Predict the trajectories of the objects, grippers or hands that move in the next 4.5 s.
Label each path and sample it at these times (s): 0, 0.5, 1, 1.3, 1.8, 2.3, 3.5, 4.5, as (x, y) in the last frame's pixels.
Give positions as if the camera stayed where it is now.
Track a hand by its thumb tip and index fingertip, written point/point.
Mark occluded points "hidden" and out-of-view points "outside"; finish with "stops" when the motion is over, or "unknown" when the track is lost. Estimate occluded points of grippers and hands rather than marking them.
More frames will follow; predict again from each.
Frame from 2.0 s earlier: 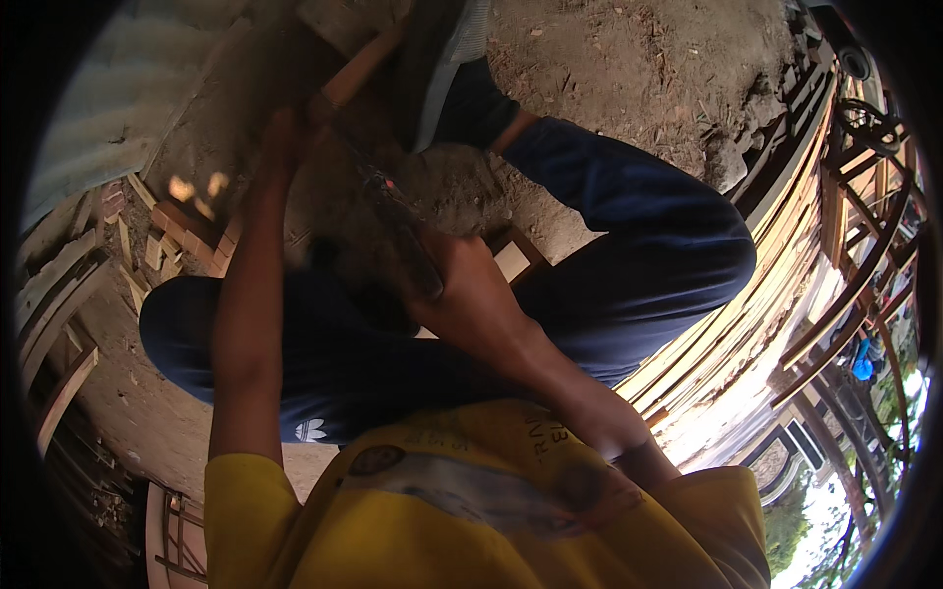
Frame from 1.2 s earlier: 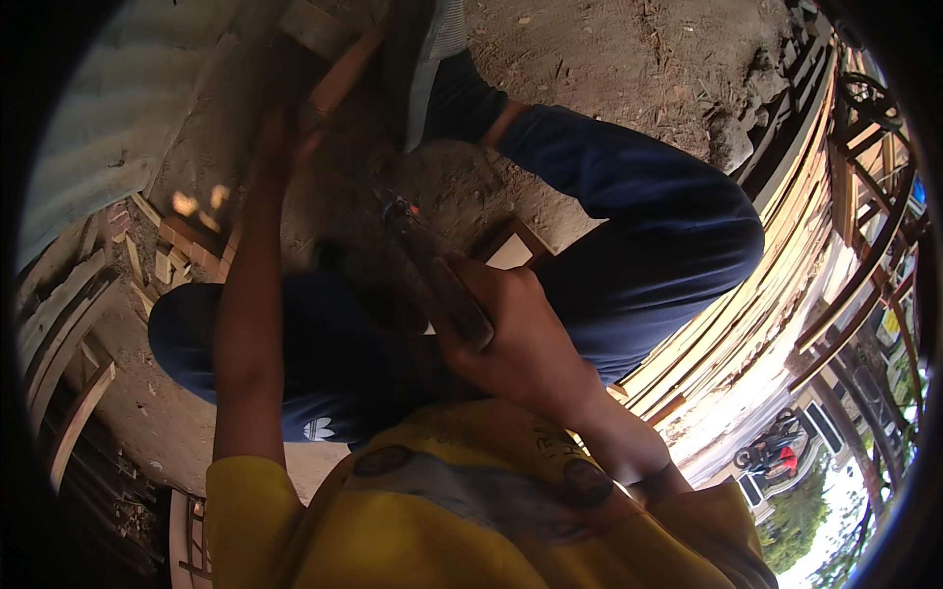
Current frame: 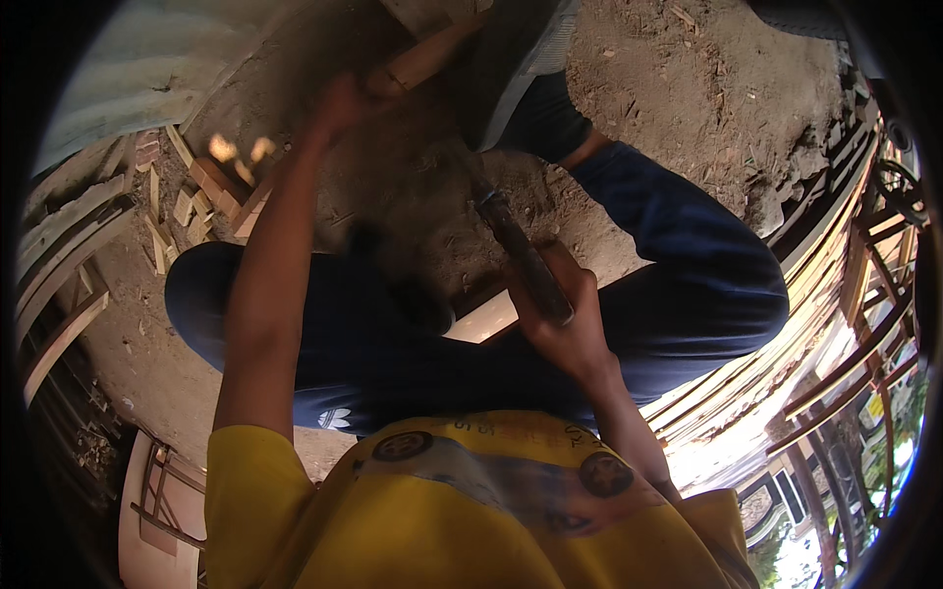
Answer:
hand saw: (483, 199) (513, 278) (451, 176) (487, 226) (439, 139) (469, 197) (475, 195) (477, 174)
curved wooden slat: (354, 103) (345, 109) (341, 114) (340, 114) (335, 115) (327, 121) (312, 145) (312, 145)
long reddish wooden beam: (228, 196) (228, 196) (228, 196) (228, 196) (228, 196) (228, 196) (279, 241) (272, 217)
left hand: (394, 101)/(361, 89) (407, 102)/(372, 84) (410, 100)/(387, 83) (412, 101)/(388, 86) (411, 97)/(385, 77) (407, 94)/(384, 81) (261, 214)/(260, 223) (253, 216)/(271, 241)
right hand: (515, 276)/(517, 277) (526, 351)/(537, 364) (483, 273)/(485, 276) (503, 302)/(510, 311) (468, 231)/(480, 244) (495, 274)/(495, 278) (512, 277)/(520, 289) (519, 276)/(521, 276)

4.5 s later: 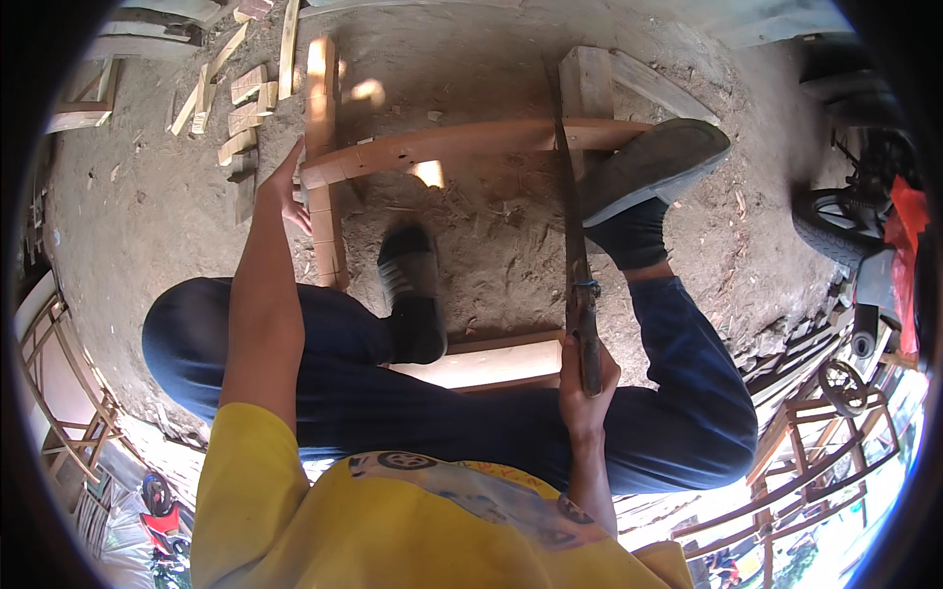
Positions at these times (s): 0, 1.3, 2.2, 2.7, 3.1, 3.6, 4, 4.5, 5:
hand saw: (576, 250) (573, 246) (573, 248) (571, 251) (572, 254) (570, 250) (600, 246) (584, 230) (571, 213)
long reddish wooden beam: (321, 159) (319, 158) (323, 136) (323, 134) (328, 136) (329, 111) stops
left hand: (311, 145)/(298, 180) (292, 156)/(316, 173) (331, 119)/(323, 107) (328, 120)/(314, 115) (395, 93)/(357, 69) (499, 151)/(490, 121) (497, 140)/(496, 113) (491, 150)/(491, 122) (500, 148)/(490, 125)
right hand: (569, 344)/(566, 345) (566, 336)/(563, 348) (564, 333)/(563, 347) (562, 334)/(559, 337) (561, 334)/(559, 339) (565, 335)/(563, 342) (581, 338)/(576, 349) (572, 315)/(568, 329) (558, 286)/(557, 302)

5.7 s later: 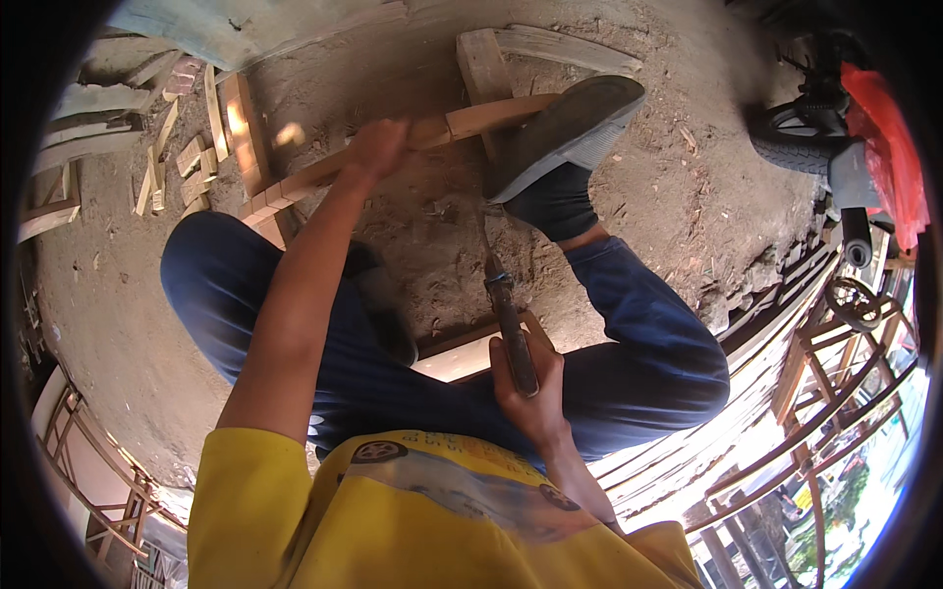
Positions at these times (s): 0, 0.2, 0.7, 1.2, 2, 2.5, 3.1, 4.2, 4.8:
hand saw: (491, 262) (499, 260) (486, 260) (478, 261) (516, 290) (510, 285) (483, 242) (488, 252) (500, 280)
right hand: (497, 346)/(498, 350) (505, 338)/(508, 349) (487, 338)/(491, 350) (471, 341)/(480, 355) (529, 371)/(534, 382) (520, 359)/(523, 369) (484, 319)/(490, 331) (480, 317)/(488, 338) (501, 357)/(503, 361)

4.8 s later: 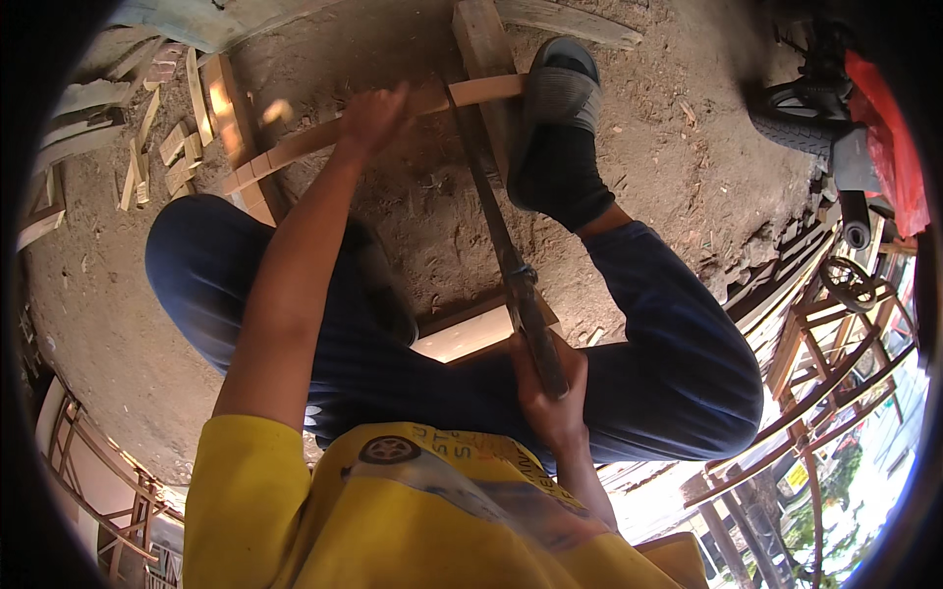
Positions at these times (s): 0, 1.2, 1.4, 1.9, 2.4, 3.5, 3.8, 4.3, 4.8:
hand saw: (508, 253) (496, 199) (507, 255) (505, 229) (491, 205) (487, 220) (475, 165) (511, 273) (504, 241)
left hand: (410, 119)/(401, 95) (426, 102)/(401, 105) (416, 90)/(394, 106) (407, 90)/(392, 105) (403, 95)/(389, 110) (408, 89)/(391, 109) stops
right hand: (511, 334)/(514, 338) (509, 300)/(512, 312) (512, 332)/(516, 340) (519, 322)/(519, 324) (499, 301)/(502, 312) (492, 303)/(498, 312) (494, 272)/(494, 283) (509, 338)/(515, 353) (504, 321)/(508, 331)

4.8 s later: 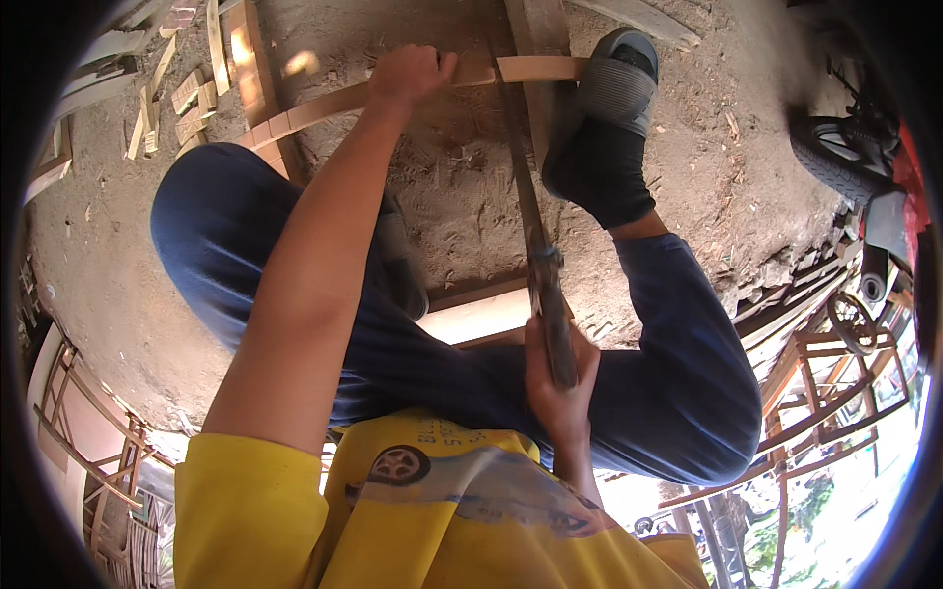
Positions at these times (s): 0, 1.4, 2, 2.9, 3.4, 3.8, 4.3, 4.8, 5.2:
hand saw: (536, 236) (541, 239) (520, 155) (559, 201) (669, 217) (670, 226) (560, 183) (537, 176) (527, 179)
left hand: (446, 53)/(422, 73) (442, 55)/(419, 70) (439, 55)/(418, 68) (459, 57)/(424, 72) (448, 104)/(431, 70) (437, 106)/(431, 71) (458, 104)/(456, 69) stops
right hand: (526, 321)/(528, 330) (534, 308)/(534, 314) (516, 241)/(515, 257) (536, 292)/(541, 299) (614, 295)/(605, 310) (613, 295)/(605, 311) (540, 286)/(539, 300) (526, 274)/(525, 284) (520, 275)/(522, 285)

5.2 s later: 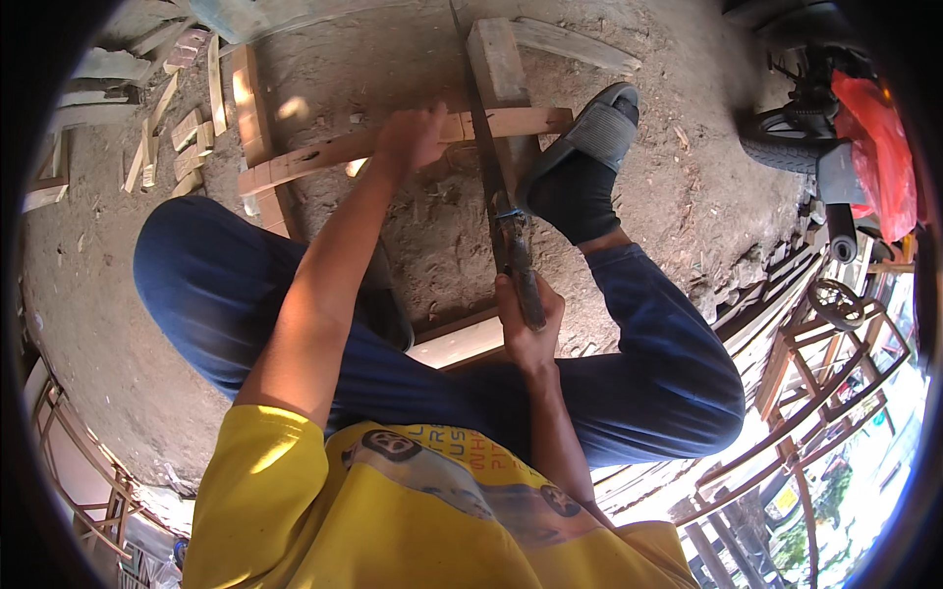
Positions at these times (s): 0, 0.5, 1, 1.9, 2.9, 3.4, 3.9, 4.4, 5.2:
hand saw: (500, 194) (490, 195) (504, 185) (492, 227) (517, 245) (513, 257) (529, 299) (511, 247) (521, 258)
right hand: (500, 280)/(502, 292) (491, 280)/(494, 296) (501, 264)/(504, 279) (497, 293)/(497, 301) (526, 331)/(528, 342) (520, 351)/(523, 357) (530, 368)/(534, 380) (522, 344)/(528, 358) (525, 357)/(527, 366)

